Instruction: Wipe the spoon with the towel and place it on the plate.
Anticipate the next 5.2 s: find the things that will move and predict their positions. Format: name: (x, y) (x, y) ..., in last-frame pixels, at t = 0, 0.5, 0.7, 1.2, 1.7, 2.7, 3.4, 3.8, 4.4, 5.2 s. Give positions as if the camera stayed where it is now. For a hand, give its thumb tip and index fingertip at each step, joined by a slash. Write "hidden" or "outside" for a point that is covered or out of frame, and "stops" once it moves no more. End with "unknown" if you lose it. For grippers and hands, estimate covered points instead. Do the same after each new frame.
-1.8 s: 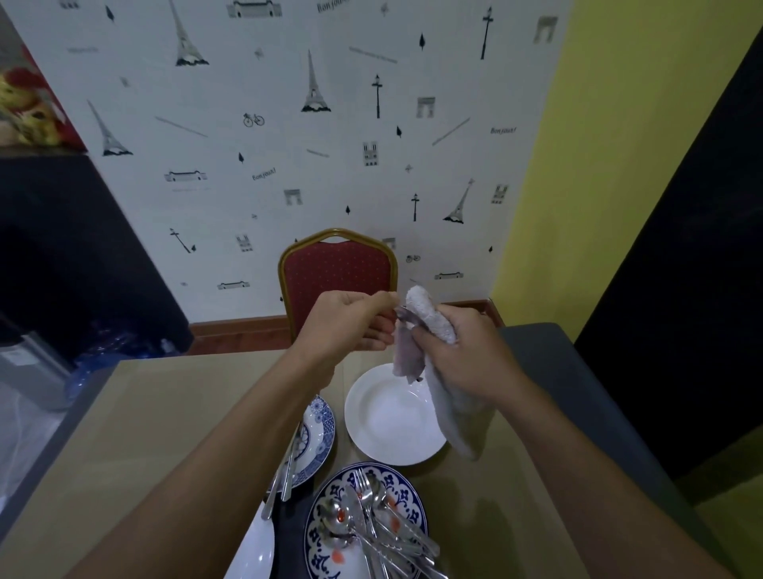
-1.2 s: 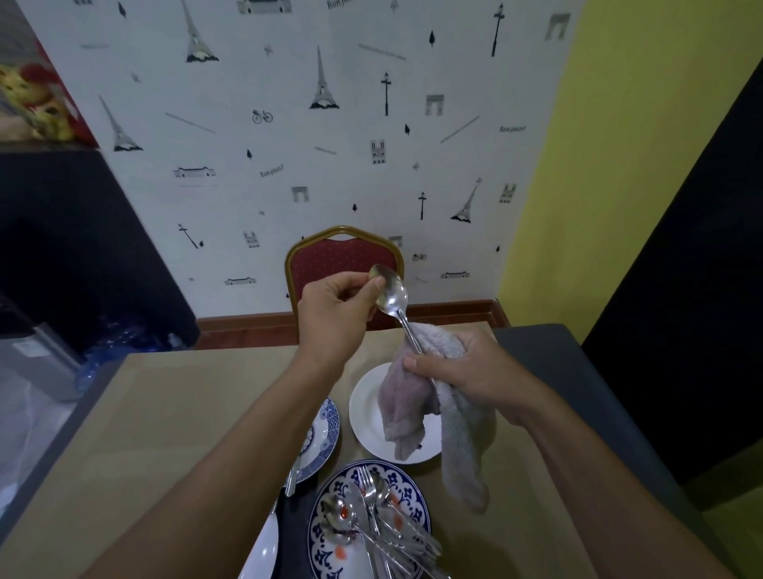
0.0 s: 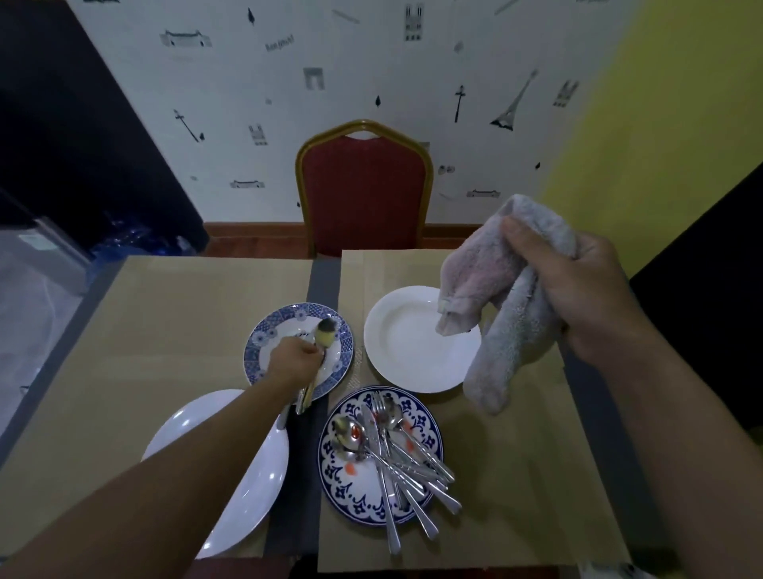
grey and pink towel: (505, 293) (524, 284) (514, 286) (452, 308) (448, 316) (473, 304) (481, 290) (494, 301) (484, 293) (493, 343)
silver spoon: (315, 363) (313, 373) (319, 366) (314, 381) stops
silver spoon: (376, 456) (376, 456) (376, 456) (383, 459) (369, 447) (430, 269) (432, 279) (441, 275) (458, 272) (458, 261)
left hand: (315, 354)/(315, 374) (315, 374)/(308, 380) (331, 376)/(323, 386) (381, 455)/(366, 465) (370, 458)/(365, 468) (437, 269)/(453, 273) (444, 271)/(440, 299) (448, 274)/(451, 295) (462, 274)/(472, 285) (449, 165)/(450, 178)
right hand: (509, 220)/(500, 242) (524, 212)/(517, 233) (513, 212)/(507, 234) (443, 235)/(441, 254) (430, 244)/(430, 264) (441, 243)/(448, 225) (448, 215)/(452, 187) (475, 205)/(475, 199) (463, 219)/(460, 206) (456, 269)/(443, 267)

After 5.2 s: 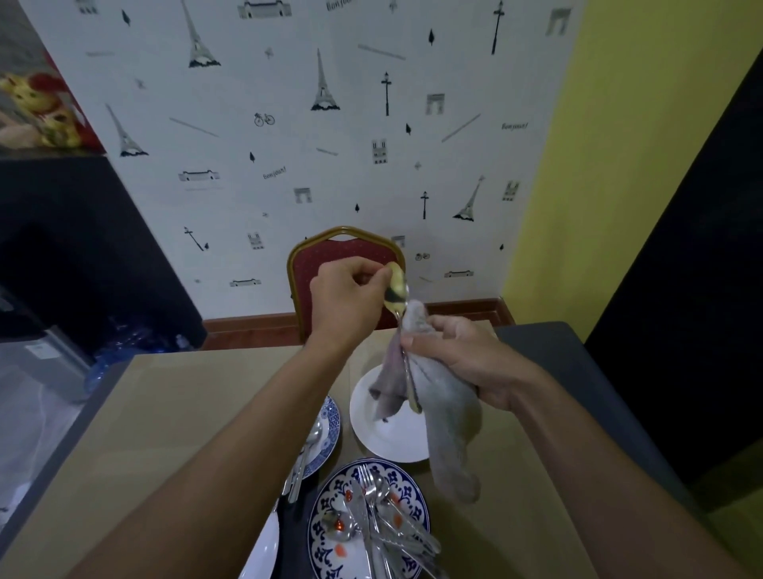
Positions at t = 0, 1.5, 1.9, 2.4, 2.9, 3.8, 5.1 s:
grey and pink towel: (435, 394) (446, 357) (438, 365) (437, 397) (416, 396) (428, 376) (405, 393)
silver spoon: (403, 332) (410, 303) (399, 314) (391, 326) (358, 318) (293, 414) (261, 455)
left hand: (388, 265)/(391, 273) (404, 292)/(407, 300) (395, 295)/(400, 302) (376, 271)/(381, 274) (334, 266)/(338, 272) (295, 415)/(301, 423) (375, 540)/(355, 556)
right hand: (400, 338)/(393, 338) (404, 306)/(406, 287) (414, 287)/(408, 283) (407, 317)/(393, 338) (377, 348)/(384, 352) (413, 311)/(411, 328) (389, 323)/(385, 352)

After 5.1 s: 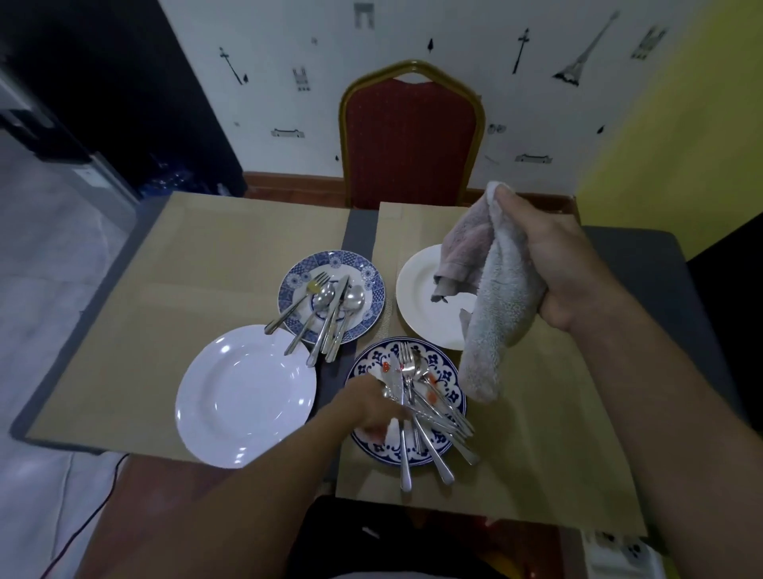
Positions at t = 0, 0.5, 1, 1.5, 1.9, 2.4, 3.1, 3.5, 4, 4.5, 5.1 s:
grey and pink towel: (494, 281) (489, 280) (488, 289) (471, 244) (442, 213) (441, 240) (416, 207) (420, 209) (421, 225) (412, 218) (419, 238)
silver table knife: (401, 424) (395, 417) (407, 243) (422, 170) (370, 188) (349, 154) (323, 142) (316, 166) (316, 139) (331, 65) (341, 67)
left hand: (408, 413)/(387, 421) (395, 423)/(386, 429) (411, 262)/(421, 270) (446, 209)/(445, 227) (422, 203)/(426, 218) (415, 203)/(428, 211) (399, 190)/(387, 217) (397, 195)/(399, 197) (396, 193)/(396, 198) (401, 75)/(407, 98) (384, 54)/(391, 59)
right hand: (492, 185)/(480, 223) (487, 182)/(471, 225) (485, 206)/(458, 228) (442, 163)/(456, 147) (481, 100)/(466, 114) (423, 150)/(426, 156) (413, 105)/(422, 111) (450, 101)/(426, 114) (401, 124)/(398, 128) (388, 120)/(380, 117) (404, 166)/(396, 208)

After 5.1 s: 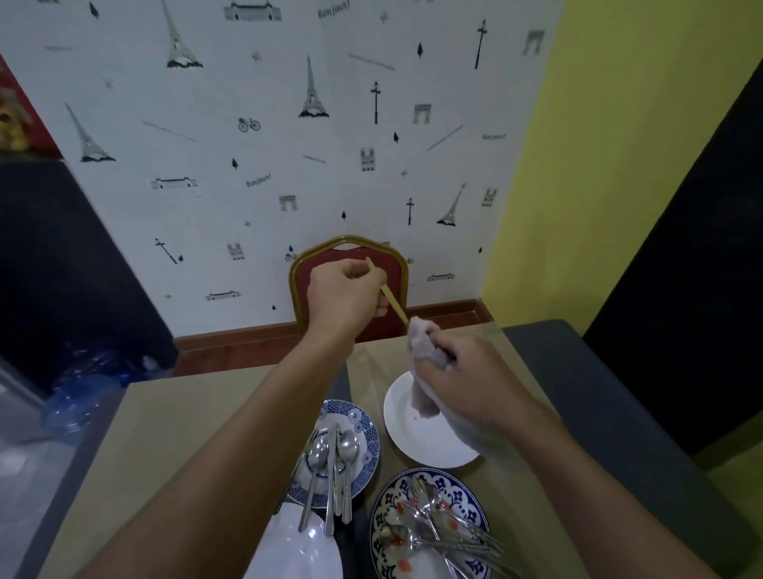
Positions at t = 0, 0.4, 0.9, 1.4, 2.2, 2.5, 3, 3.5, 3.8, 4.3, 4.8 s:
grey and pink towel: (439, 388) (447, 386) (438, 380) (449, 393) (432, 396) (429, 397) (463, 384) (496, 387) (501, 389) (515, 409) (516, 420)
silver table knife: (402, 315) (415, 306) (417, 303) (413, 311) (384, 304) (354, 306) (336, 438) (335, 457) (339, 449) (335, 480) (335, 480)
silver spoon: (433, 544) (433, 544) (433, 544) (433, 544) (433, 544) (433, 544) (433, 544) (433, 544) (433, 544) (451, 545) (426, 543)
left hand: (376, 272)/(379, 273) (397, 271)/(397, 275) (410, 284)/(414, 307) (399, 289)/(398, 318) (388, 289)/(392, 294) (375, 307)/(380, 313) (336, 437)/(330, 455) (330, 476)/(328, 486) (350, 476)/(342, 462) (445, 519)/(440, 543) (432, 562)/(427, 565)
right hand: (414, 341)/(415, 370) (419, 326)/(413, 345) (415, 310)/(411, 330) (414, 319)/(410, 346) (408, 327)/(398, 347) (412, 328)/(401, 347) (455, 317)/(447, 332) (489, 319)/(481, 337) (493, 321)/(486, 341) (508, 339)/(500, 359) (507, 350)/(499, 365)

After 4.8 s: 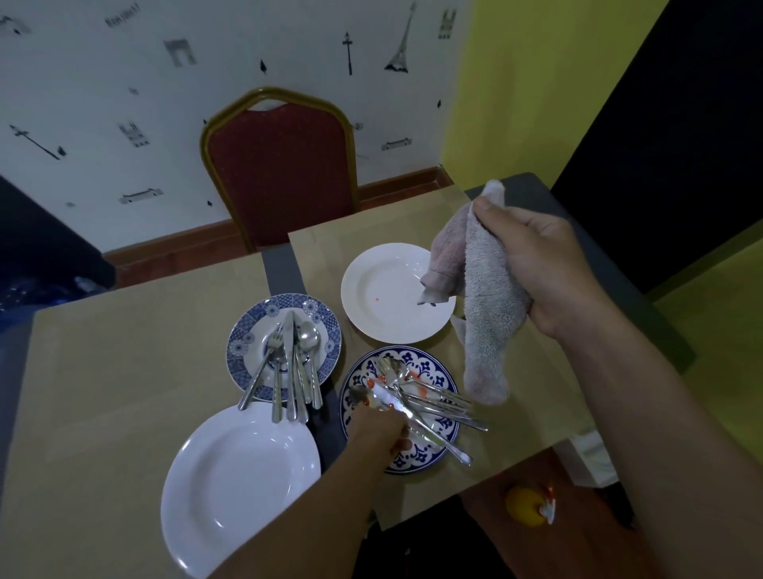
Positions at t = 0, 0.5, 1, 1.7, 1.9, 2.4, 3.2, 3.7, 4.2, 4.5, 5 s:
grey and pink towel: (483, 286) (452, 288) (440, 303) (433, 241) (411, 219) (416, 222) (418, 254) (408, 247) (401, 286) (421, 247) (415, 234)
silver spoon: (396, 411) (378, 403) (368, 257) (358, 215) (355, 214) (362, 212) (358, 190) (374, 170) (327, 168) (336, 158) (359, 149)
left hand: (403, 426)/(398, 429) (378, 405)/(383, 416) (371, 264)/(379, 284) (363, 218)/(369, 250) (365, 212)/(369, 251) (372, 218)/(365, 264) (371, 197)/(391, 224) (323, 117)/(328, 150) (286, 57)/(297, 85) (300, 107)/(323, 92) (329, 113)/(341, 134)
right hand: (472, 201)/(462, 224) (430, 201)/(421, 230) (401, 216)/(388, 243) (390, 150)/(419, 141) (370, 163)/(367, 125) (369, 162)/(364, 129) (365, 151)/(352, 170) (362, 143)/(358, 153) (350, 216)/(344, 225) (343, 184)/(354, 189) (368, 141)/(365, 118)

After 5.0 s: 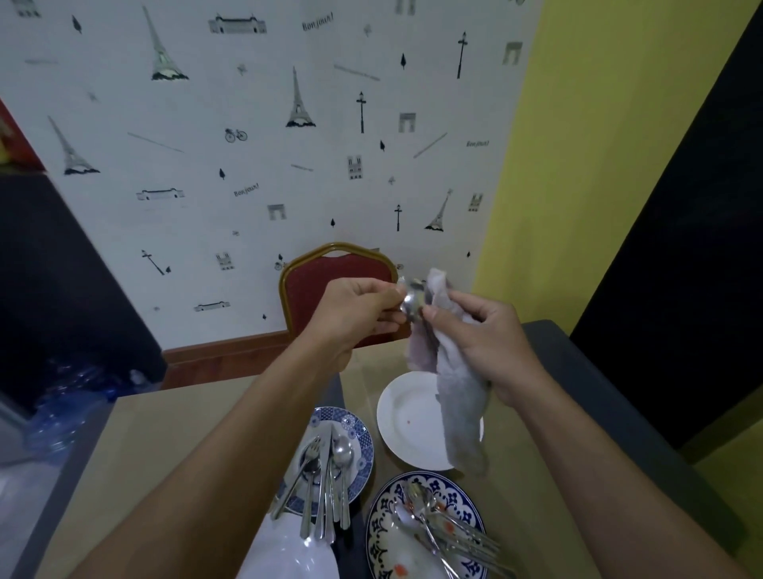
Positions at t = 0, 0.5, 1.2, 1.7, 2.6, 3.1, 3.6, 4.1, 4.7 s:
grey and pink towel: (453, 370) (459, 369) (456, 377) (455, 370) (445, 394) (450, 418) (469, 391) (488, 382) (499, 403)
silver spoon: (420, 313) (437, 338) (438, 353) (435, 379) (422, 332) (364, 313) (344, 462) (342, 477) (335, 475)
left hand: (402, 289)/(407, 300) (422, 304)/(429, 310) (418, 300)/(423, 313) (425, 316)/(419, 313) (410, 297)/(404, 305) (348, 295)/(356, 307) (337, 445)/(337, 457) (343, 468)/(344, 468) (446, 544)/(433, 564)
right hand: (425, 308)/(423, 293) (427, 278)/(419, 269) (430, 307)/(416, 284) (423, 335)/(413, 303) (408, 331)/(410, 341) (413, 355)/(415, 371) (466, 337)/(455, 352) (493, 335)/(472, 342) (499, 349)/(483, 360)

